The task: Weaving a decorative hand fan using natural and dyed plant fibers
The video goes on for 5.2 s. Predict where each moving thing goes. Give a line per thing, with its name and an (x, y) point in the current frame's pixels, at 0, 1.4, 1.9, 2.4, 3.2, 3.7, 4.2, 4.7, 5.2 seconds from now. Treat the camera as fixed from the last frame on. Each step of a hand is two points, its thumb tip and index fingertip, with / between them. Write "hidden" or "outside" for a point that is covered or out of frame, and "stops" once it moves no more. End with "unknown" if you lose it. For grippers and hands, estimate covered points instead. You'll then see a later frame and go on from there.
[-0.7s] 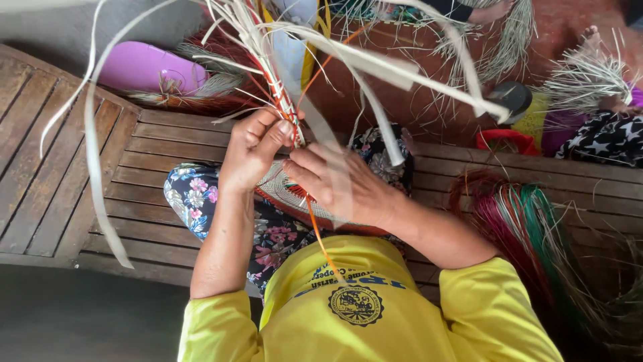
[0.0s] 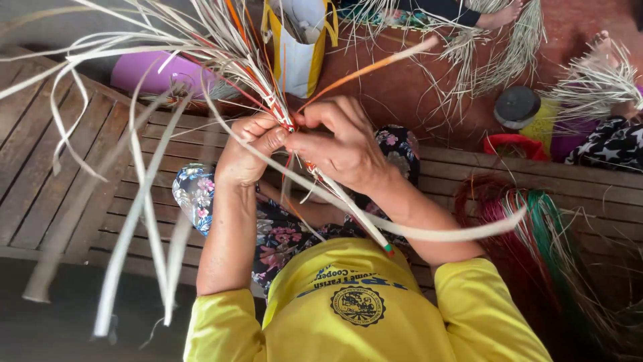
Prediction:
woven hand fan with loose fiber strands: (309, 166) (306, 158) (313, 151) (323, 171) (307, 179) (315, 174) (318, 174) (319, 177) (308, 166)
left hand: (292, 128)/(299, 112) (285, 119)/(286, 116) (285, 89)/(295, 72) (306, 123)/(324, 102) (298, 116)/(312, 106) (299, 121)/(312, 115) (303, 125)/(317, 114) (298, 119)/(316, 110) (289, 124)/(299, 100)
right hand: (292, 145)/(284, 139) (293, 137)/(296, 135) (316, 92)/(308, 71) (321, 77)/(323, 72) (307, 163)/(300, 160) (303, 138)/(304, 112) (296, 137)/(303, 90) (306, 143)/(303, 139) (363, 124)/(356, 97)

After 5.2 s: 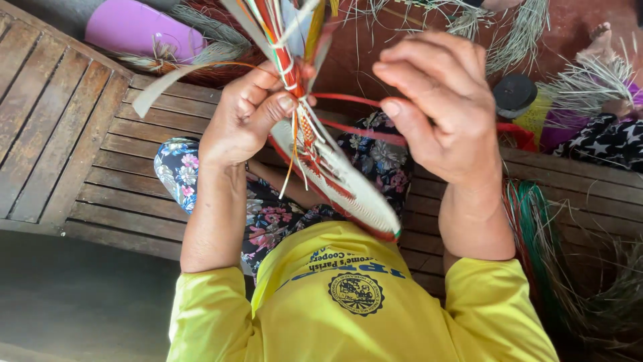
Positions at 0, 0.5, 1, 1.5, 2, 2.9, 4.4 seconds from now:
woven hand fan with loose fiber strands: (313, 146) (305, 151) (310, 159) (303, 158) (295, 135) (304, 143) (254, 173)
left hand: (293, 98)/(305, 72) (281, 113)/(293, 97) (296, 113)/(308, 105) (295, 108)/(304, 107) (276, 87)/(287, 84) (315, 88)/(298, 90) (226, 164)/(234, 145)
right hand: (381, 103)/(373, 73) (310, 101)/(317, 96) (311, 98)/(300, 91) (293, 138)/(286, 136) (315, 196)/(304, 184) (311, 199)/(304, 196) (251, 151)/(254, 150)

